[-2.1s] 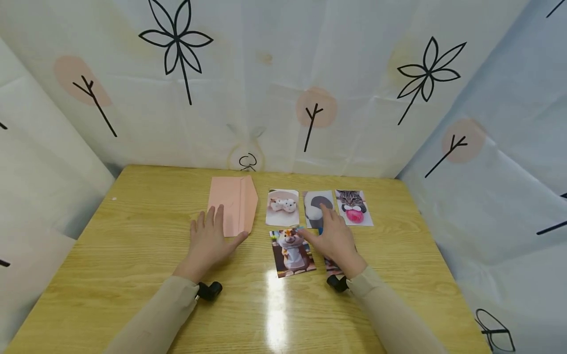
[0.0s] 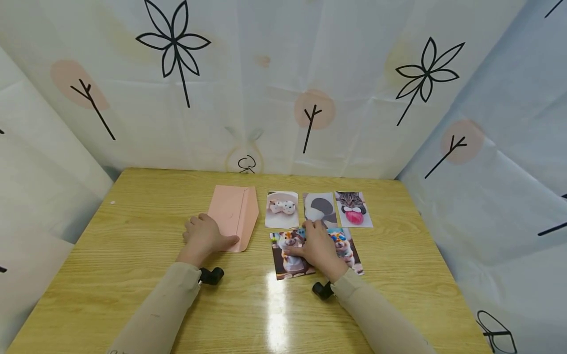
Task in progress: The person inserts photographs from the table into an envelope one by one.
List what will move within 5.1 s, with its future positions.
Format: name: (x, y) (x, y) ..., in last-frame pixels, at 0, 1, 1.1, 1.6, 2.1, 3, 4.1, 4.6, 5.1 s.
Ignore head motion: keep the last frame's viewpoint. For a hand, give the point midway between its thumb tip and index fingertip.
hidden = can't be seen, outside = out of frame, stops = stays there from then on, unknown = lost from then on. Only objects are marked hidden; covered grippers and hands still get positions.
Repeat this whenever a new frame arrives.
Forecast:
pink envelope: (233, 217) (229, 218) (230, 216) (239, 217) (247, 219) stops
photo of hamster in white outfit: (292, 254) (298, 249) (300, 244) (300, 216) (297, 207) (274, 224) (268, 229) (264, 227) (259, 224)
left hand: (216, 230) (208, 237) (209, 235) (218, 235) (225, 235) (230, 237) stops
right hand: (292, 240) (305, 225) (308, 222) (319, 203) (315, 200) (285, 208) (276, 210) (272, 211) (266, 211)

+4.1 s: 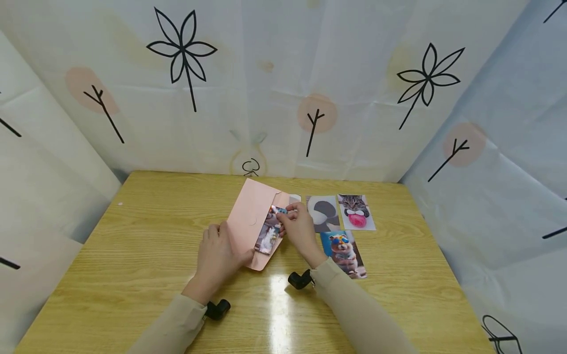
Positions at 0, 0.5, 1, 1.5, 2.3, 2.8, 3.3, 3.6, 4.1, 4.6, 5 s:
pink envelope: (255, 222) (256, 224) (254, 222) (243, 218) (240, 219) (242, 219) stops
photo of hamster in white outfit: (271, 230) (268, 229) (262, 225) (251, 221) (248, 223) (250, 223) stops
left hand: (237, 240) (237, 241) (234, 240) (225, 238) (222, 239) (225, 241) stops
right hand: (279, 212) (275, 213) (269, 213) (305, 216) (337, 231) (343, 240) (342, 237) (343, 237) (342, 250) (346, 240) (348, 235)

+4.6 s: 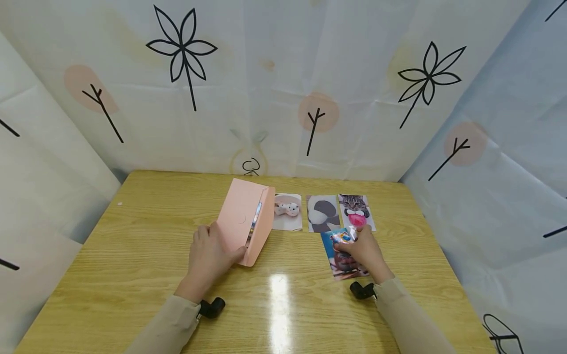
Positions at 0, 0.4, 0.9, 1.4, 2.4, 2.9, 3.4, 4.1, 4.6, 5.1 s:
photo of hamster in white outfit: (254, 223) (254, 224) (256, 224) (257, 226) (261, 228) (259, 237) hidden hidden hidden hidden
blue photo of hamster in sunglasses: (344, 254) (343, 254) (331, 233) (312, 217) (307, 206) (287, 216) (276, 228) (268, 229) (265, 228) (261, 233)
right hand: (346, 240) (349, 234) (345, 218) (331, 208) (326, 202) (306, 210) (291, 218) (279, 217) (272, 215) (268, 215)

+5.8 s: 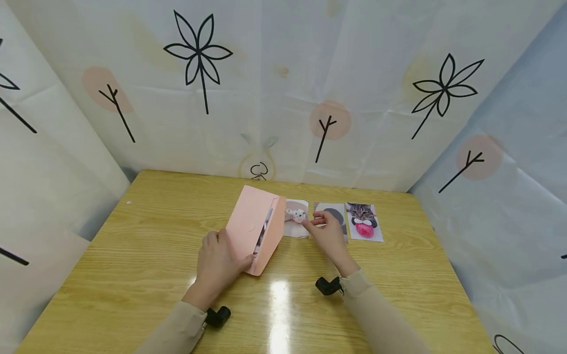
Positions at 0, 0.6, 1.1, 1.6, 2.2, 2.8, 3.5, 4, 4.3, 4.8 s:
pink envelope: (255, 228) (255, 228) (252, 227) (243, 222) (241, 220) (245, 223) stops
blue photo of hamster in sunglasses: (263, 231) (263, 231) (260, 230) (250, 227) (249, 225) (251, 227) stops
photo of cat with pink ball: (364, 222) (364, 222) (364, 222) (364, 222) (362, 221) (363, 222) (367, 227) (368, 223) (362, 211) (333, 200)
left hand: (237, 247) (236, 247) (233, 247) (224, 243) (222, 239) (224, 241) stops
right hand: (307, 219) (343, 218) (364, 214) (373, 215) (370, 226) (372, 229) (375, 230) (384, 223) (375, 212) (344, 203)

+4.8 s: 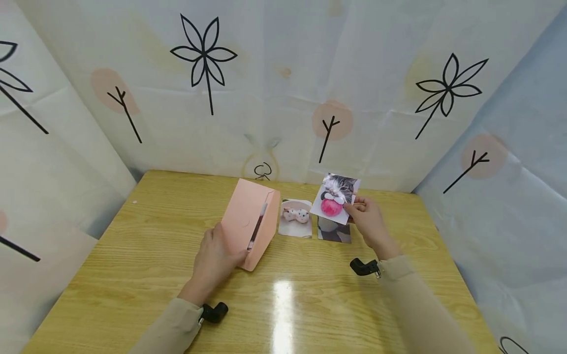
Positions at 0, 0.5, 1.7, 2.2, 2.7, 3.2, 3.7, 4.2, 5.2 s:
photo of cat with pink ball: (336, 199) (313, 198) (275, 223) (272, 226) (270, 230) stops
right hand: (347, 203) (325, 205) (285, 229) (283, 221) (283, 221) (279, 216) (276, 217) (268, 221) (268, 224)

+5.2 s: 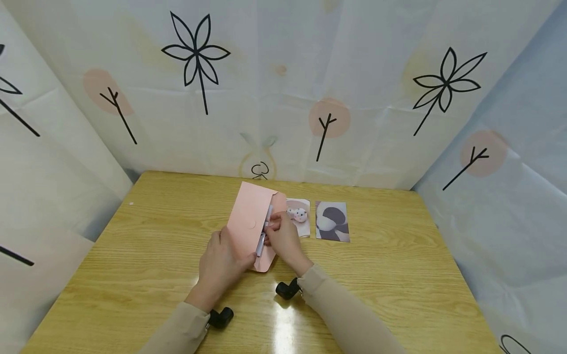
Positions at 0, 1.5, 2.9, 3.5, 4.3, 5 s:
photo of cat with pink ball: (265, 230) (259, 230) (261, 231) (260, 231) (258, 245) hidden
photo of grey and white shapes: (332, 221) (331, 221) (333, 221) (310, 208) (278, 215) (268, 228)
right hand: (265, 224) (338, 220) (347, 219) (323, 208) (291, 218) (275, 227)

